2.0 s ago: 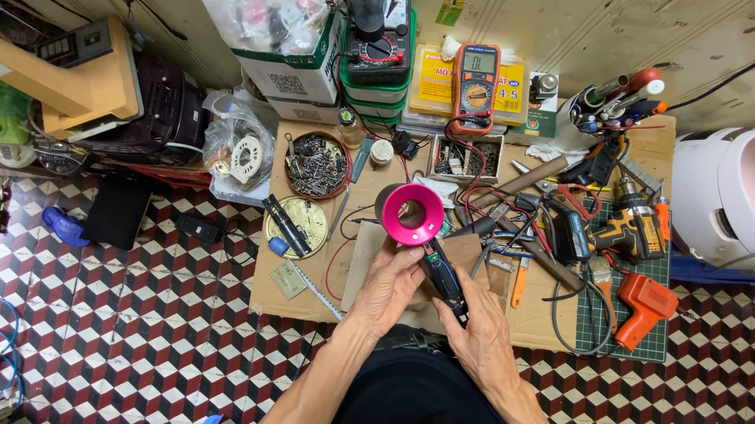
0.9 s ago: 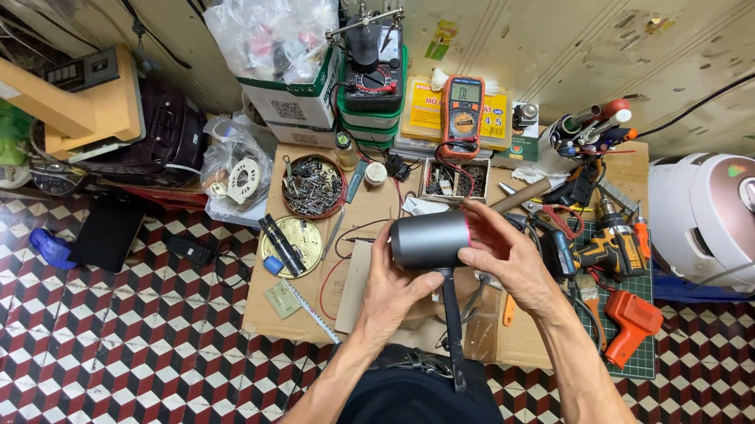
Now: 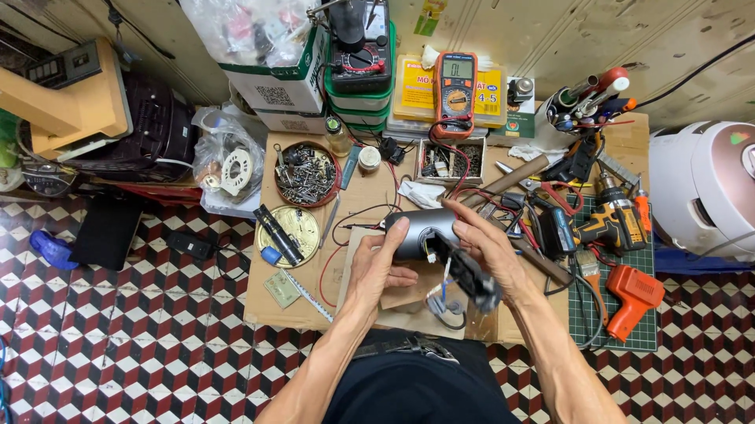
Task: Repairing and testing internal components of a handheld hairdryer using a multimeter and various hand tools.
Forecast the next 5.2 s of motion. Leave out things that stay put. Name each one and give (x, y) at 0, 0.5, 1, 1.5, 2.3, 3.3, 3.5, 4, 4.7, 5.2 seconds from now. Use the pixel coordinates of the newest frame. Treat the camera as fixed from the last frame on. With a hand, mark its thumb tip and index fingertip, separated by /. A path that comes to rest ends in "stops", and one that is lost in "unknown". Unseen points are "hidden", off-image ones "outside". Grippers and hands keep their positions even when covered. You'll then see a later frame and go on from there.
grey and magenta hairdryer: (432, 241) (446, 231) (457, 226) (453, 224) (456, 242) (438, 257) stops
left hand: (399, 226)/(392, 241) (422, 265)/(435, 255) (463, 278)/(458, 261) (441, 254)/(448, 232) (439, 263)/(444, 243) (427, 239)/(421, 238) (426, 239)/(421, 237) (426, 245)/(421, 246) (419, 243)/(416, 248) (426, 237)/(424, 240)
right hand: (461, 226)/(448, 204) (475, 224)/(465, 203) (487, 240)/(478, 224) (486, 229)/(473, 224) (483, 236)/(465, 216) (457, 242)/(437, 228) (457, 238)/(436, 226) (453, 239)/(431, 233) (451, 237)/(429, 233) (457, 235)/(436, 236)

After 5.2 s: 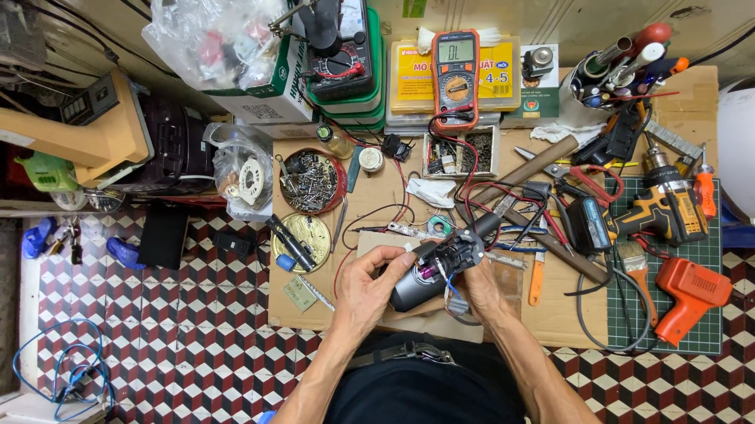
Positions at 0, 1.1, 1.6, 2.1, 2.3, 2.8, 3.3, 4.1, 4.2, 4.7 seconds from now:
grey and magenta hairdryer: (427, 272) (417, 281) (403, 269) (406, 272) (410, 274) (414, 280) (416, 281) (412, 281) (412, 278) (412, 275)
orange-handled knife: (539, 259) (539, 259) (539, 259) (539, 259) (539, 259) (539, 259) (539, 259) (539, 259) (536, 261) (561, 285)
left hand: (409, 259)/(411, 259) (437, 311)/(400, 246) (429, 299)/(405, 242) (430, 295)/(404, 246) (433, 295)/(406, 245) (435, 297)/(411, 248) (440, 299)/(418, 250) (451, 278)/(402, 250) stops
right hand: (457, 245)/(438, 244) (442, 254)/(431, 248) (445, 277)/(442, 266) (441, 278)/(438, 272) (445, 280)/(441, 272) (444, 276)/(444, 271) (445, 284)/(444, 279) (523, 272)/(538, 273) (520, 270)/(540, 264) (564, 301)/(554, 296)

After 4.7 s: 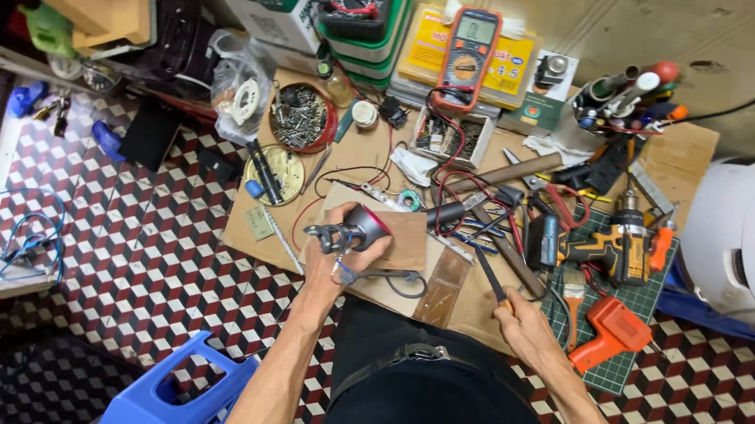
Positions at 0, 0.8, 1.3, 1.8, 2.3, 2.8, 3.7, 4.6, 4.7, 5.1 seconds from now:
grey and magenta hairdryer: (357, 231) (360, 229) (356, 227) (356, 225) (355, 230) (366, 240) (377, 254) stops
orange-handled knife: (495, 286) (376, 247) (370, 245) (365, 234) (370, 233) (402, 234) (412, 244) (401, 243) stops
left hand: (389, 243)/(354, 206) (382, 251)/(360, 209) (376, 251)/(358, 210) (376, 248)/(359, 206) (377, 250)/(355, 208) (387, 254)/(358, 208) (399, 263)/(357, 217) stops
right hand: (496, 305)/(491, 299) (395, 236)/(383, 223) (392, 233)/(380, 222) (389, 234)/(380, 225) (386, 243)/(383, 229) (425, 243)/(411, 254) (397, 260)/(396, 226) (393, 250)/(395, 219) stops

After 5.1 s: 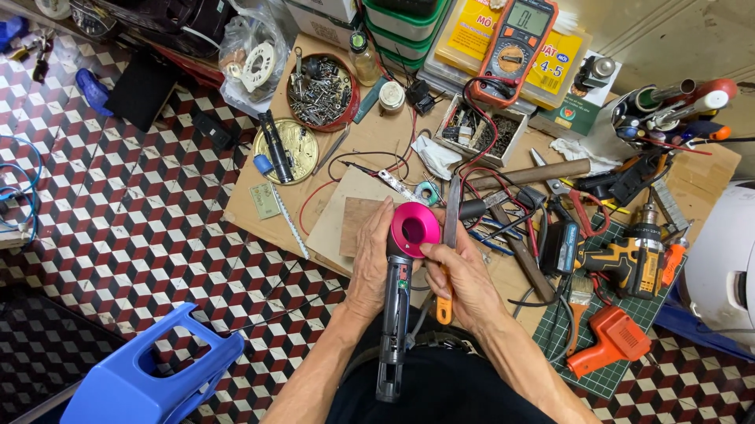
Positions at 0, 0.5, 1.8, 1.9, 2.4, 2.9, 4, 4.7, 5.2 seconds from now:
grey and magenta hairdryer: (406, 250) (404, 247) (396, 239) (396, 239) (397, 239) (398, 238) (396, 239) (386, 235) (404, 239)
orange-handled knife: (448, 247) (447, 245) (444, 240) (444, 240) (445, 239) (446, 237) (444, 238) (438, 238) (487, 261)
left hand: (420, 258)/(390, 208) (421, 260)/(385, 203) (417, 253)/(372, 193) (417, 252)/(372, 192) (420, 251)/(375, 193) (418, 249)/(375, 193) (419, 246)/(373, 192) (414, 243)/(362, 189) (437, 253)/(385, 192)
right hand: (424, 247)/(423, 219) (422, 244)/(421, 212) (422, 240)/(421, 210) (422, 239)/(420, 210) (422, 238)/(421, 209) (421, 237)/(421, 209) (419, 235)/(418, 211) (409, 236)/(411, 201) (479, 253)/(462, 230)

